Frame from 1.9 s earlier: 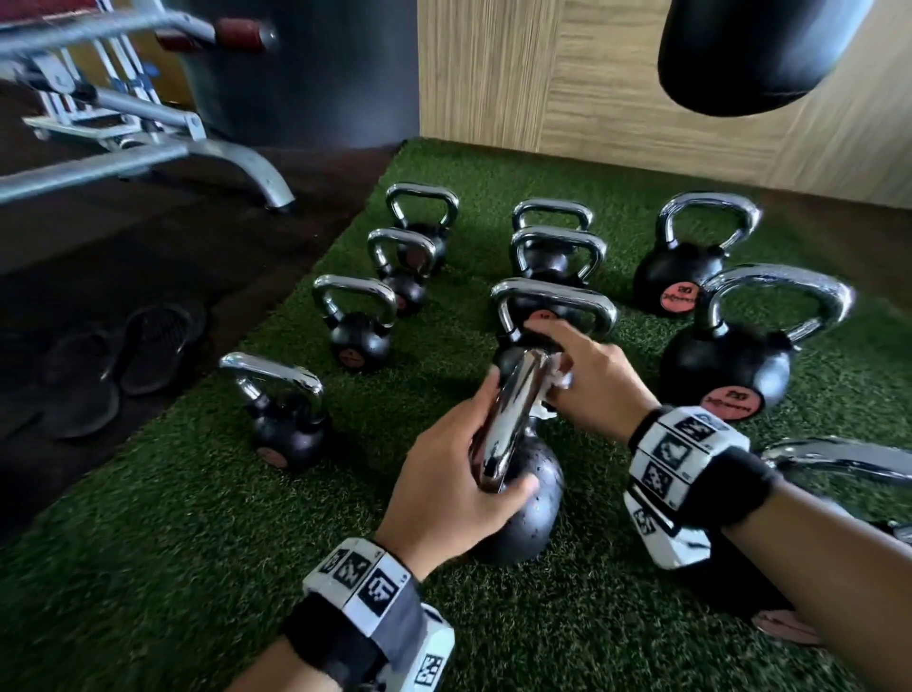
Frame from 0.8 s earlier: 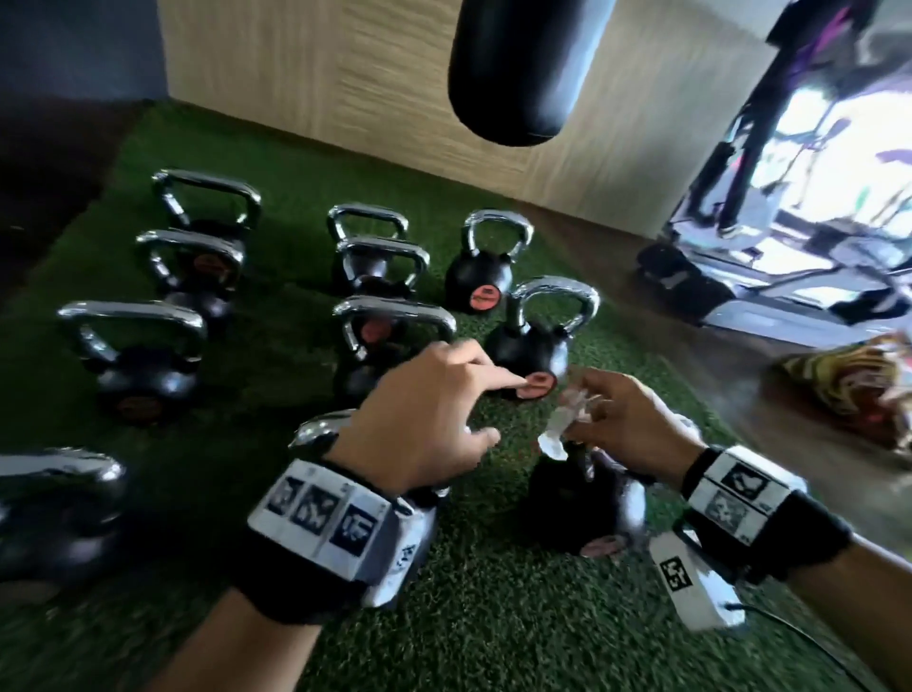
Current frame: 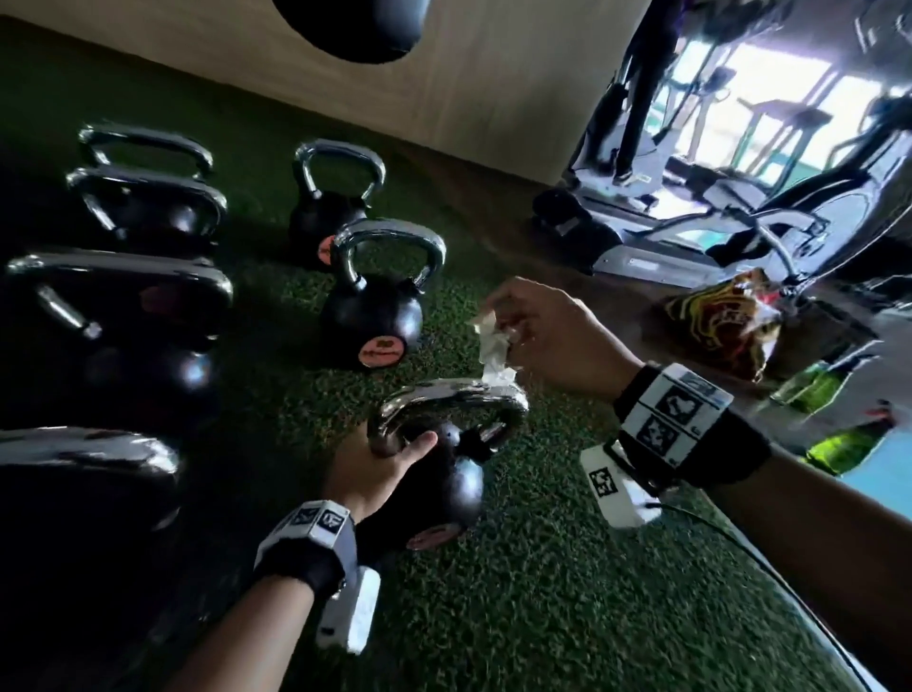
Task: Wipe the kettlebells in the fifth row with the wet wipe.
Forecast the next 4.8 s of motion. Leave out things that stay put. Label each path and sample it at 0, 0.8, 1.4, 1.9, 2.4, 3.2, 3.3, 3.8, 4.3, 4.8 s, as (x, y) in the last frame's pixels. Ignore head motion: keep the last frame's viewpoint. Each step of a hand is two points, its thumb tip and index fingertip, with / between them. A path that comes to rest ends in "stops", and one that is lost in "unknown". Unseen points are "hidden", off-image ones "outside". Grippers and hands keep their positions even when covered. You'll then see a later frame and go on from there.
white wet wipe: (493, 350) (484, 367) (488, 388) (533, 410) (515, 427) (529, 484) (523, 487) (487, 392) (450, 378) (382, 396)
black kettlebell with chrome handle: (435, 464) (457, 451) (465, 460) (476, 460) (482, 461) (582, 458) (582, 458) (582, 458) (505, 462) (488, 463)
left hand: (430, 437)/(410, 438) (417, 438)/(402, 420) (414, 436)/(398, 420) (415, 432)/(400, 418) (420, 434)/(398, 421) (494, 449)/(490, 466) (499, 466)/(490, 468) (483, 402)/(457, 369) (446, 382)/(439, 361) (375, 404)/(359, 387)
right hand: (497, 354)/(483, 321) (495, 352)/(471, 348) (493, 389)/(493, 395) (531, 396)/(525, 379) (521, 417)/(517, 399) (525, 489)/(539, 480) (526, 489)/(537, 473) (532, 426)/(553, 372) (482, 444)/(465, 435) (463, 446)/(464, 440)

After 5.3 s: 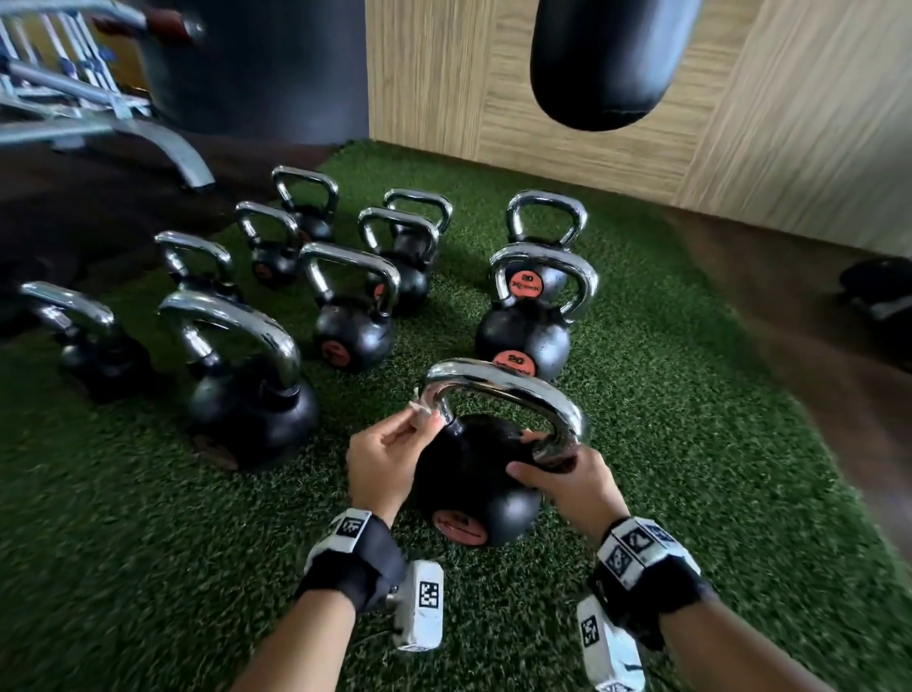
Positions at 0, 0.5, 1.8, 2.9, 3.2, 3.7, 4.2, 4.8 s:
white wet wipe: (422, 410) (477, 382) (498, 354) (458, 481) (451, 477) (479, 408) (553, 399) (522, 404)
left hand: (436, 418)/(434, 414) (482, 384)/(472, 369) (501, 357)/(503, 332) (462, 479)/(474, 456) (456, 473)/(465, 454) (467, 407)/(479, 401) (471, 551)/(466, 417) (484, 496)/(474, 432)
right hand: (509, 467)/(532, 463) (518, 507)/(499, 464) (503, 427)/(504, 416) (505, 427)/(506, 417) (511, 432)/(520, 416) (484, 431)/(490, 385) (549, 414)/(553, 405) (522, 407)/(529, 398)

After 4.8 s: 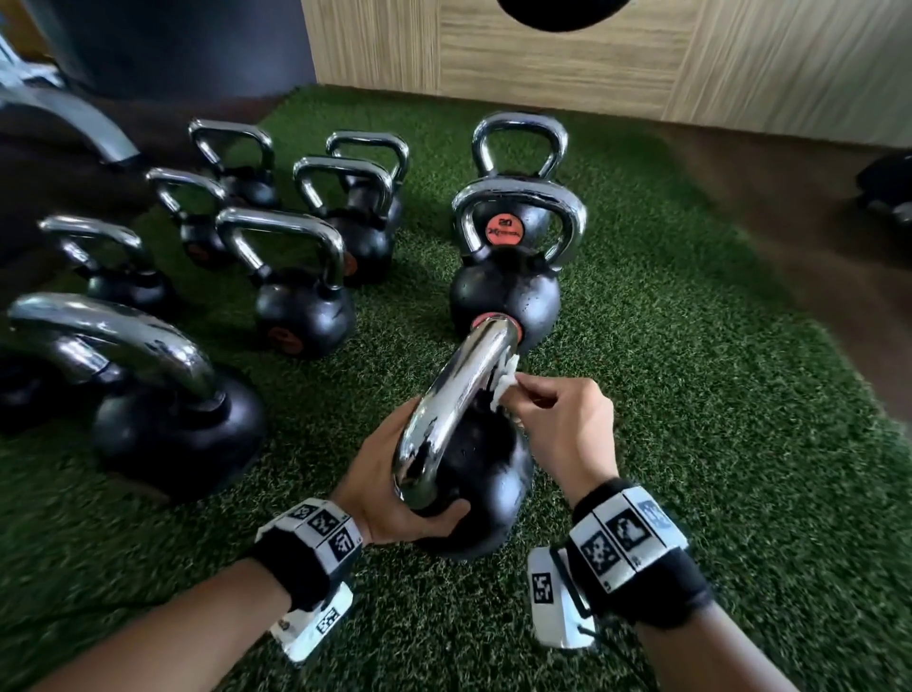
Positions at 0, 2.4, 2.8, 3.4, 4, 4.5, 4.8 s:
white wet wipe: (504, 382) (447, 472) (469, 429) (499, 367) (491, 388) (520, 363) (524, 340)
right hand: (504, 386)/(513, 374) (440, 470)/(419, 463) unknown

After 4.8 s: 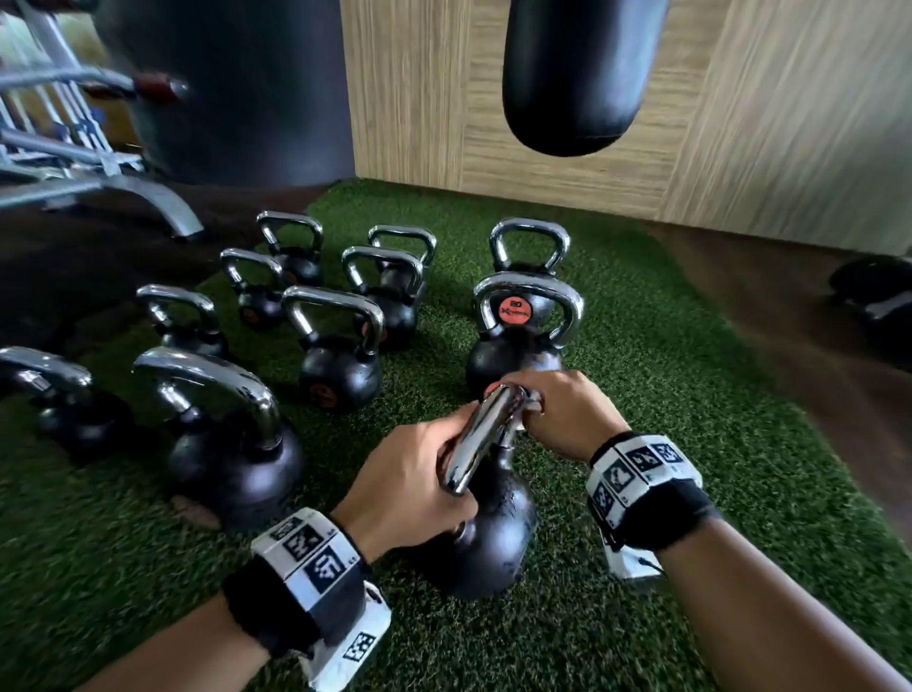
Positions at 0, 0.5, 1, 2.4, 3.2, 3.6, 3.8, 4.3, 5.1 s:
white wet wipe: (530, 404) (566, 478) (617, 381) (544, 256) (551, 280) (572, 294) (585, 314) (563, 352) (520, 262)
black 20 kg kettlebell with chrome handle: (519, 342) (519, 342) (519, 342) (514, 340) (515, 342) (519, 341) (519, 341) (518, 345) (524, 306)
left hand: (465, 492)/(492, 411) (431, 466)/(494, 406) (481, 352)/(485, 369) (514, 335)/(517, 327) (510, 335)/(515, 320) (510, 332)/(514, 319) (511, 329)/(515, 318) (513, 328)/(501, 341) (511, 258)/(516, 247)
right hand: (520, 407)/(494, 379) (561, 476)/(553, 479) (608, 385)/(594, 381) (541, 261)/(537, 248) (550, 279)/(542, 269) (578, 294)/(571, 285) (585, 312)/(580, 308) (559, 347)/(560, 349) (556, 284)/(577, 262)

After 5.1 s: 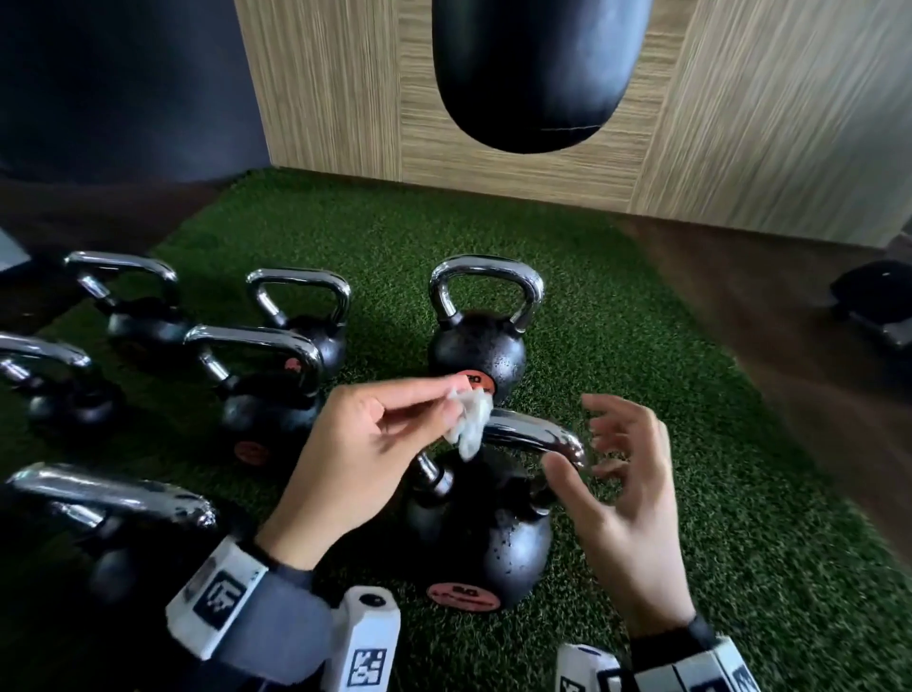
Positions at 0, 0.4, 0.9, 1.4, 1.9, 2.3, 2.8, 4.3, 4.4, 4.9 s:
white wet wipe: (472, 417) (483, 410) (398, 421) (399, 466) (430, 424) (461, 418) (465, 400) (444, 541) (441, 542) (429, 449)
black 20 kg kettlebell with chrome handle: (484, 514) (477, 511) (478, 508) (478, 507) (477, 503) (472, 501) (466, 499) (468, 497) (469, 497) (475, 512)
left hand: (454, 414)/(463, 381) (469, 411)/(485, 390) (384, 429)/(393, 400) (414, 481)/(416, 470) (448, 434)/(433, 426) (455, 417)/(458, 418) (464, 396)/(472, 380) (440, 544)/(446, 528) (442, 540)/(447, 520) (416, 461)/(422, 437)
right hand: (546, 467)/(582, 408) (509, 502)/(524, 485) (511, 503)/(522, 490) (509, 506)/(527, 485) (518, 568)/(531, 554) (480, 470)/(484, 445) (477, 462)/(484, 451) (475, 460)/(483, 450) (478, 466)/(483, 459) (435, 486)/(436, 428)

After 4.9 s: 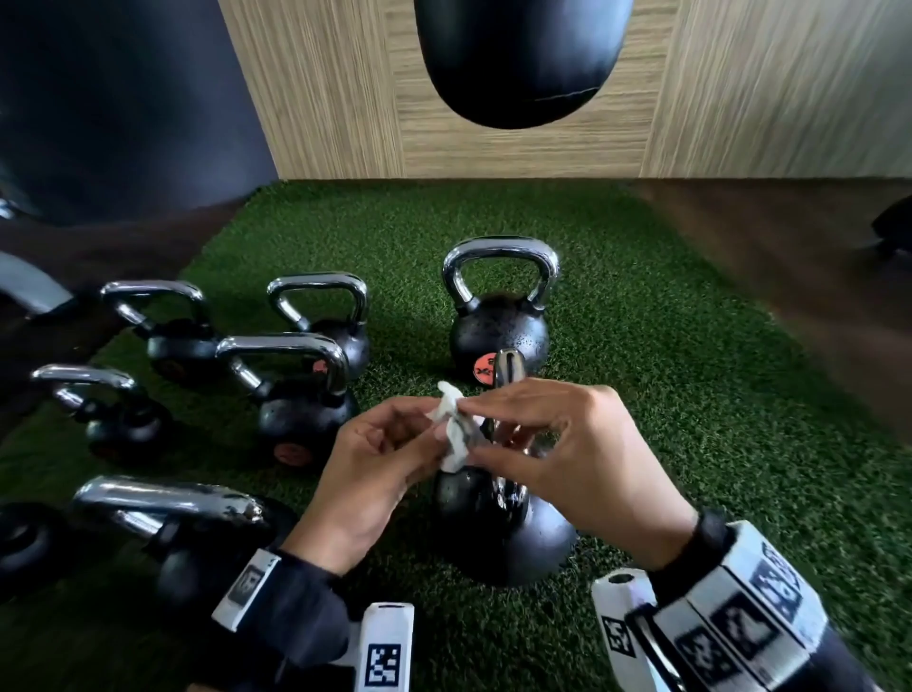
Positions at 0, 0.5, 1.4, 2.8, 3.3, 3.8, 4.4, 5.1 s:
white wet wipe: (455, 427) (538, 374) (531, 404) (493, 515) (507, 507) (501, 486) (520, 420) (486, 394)
black 20 kg kettlebell with chrome handle: (504, 492) (504, 492) (513, 464) hidden hidden (499, 468) stops
left hand: (444, 440)/(447, 416) (491, 571)/(454, 410) (522, 523)/(499, 422) unknown
right hand: (464, 460)/(459, 404) (547, 391)/(547, 364) (527, 397)/(532, 389) (490, 528)/(503, 509) (499, 502)/(488, 493) (491, 492)/(476, 489) (504, 441)/(510, 427) (511, 403)/(527, 402)

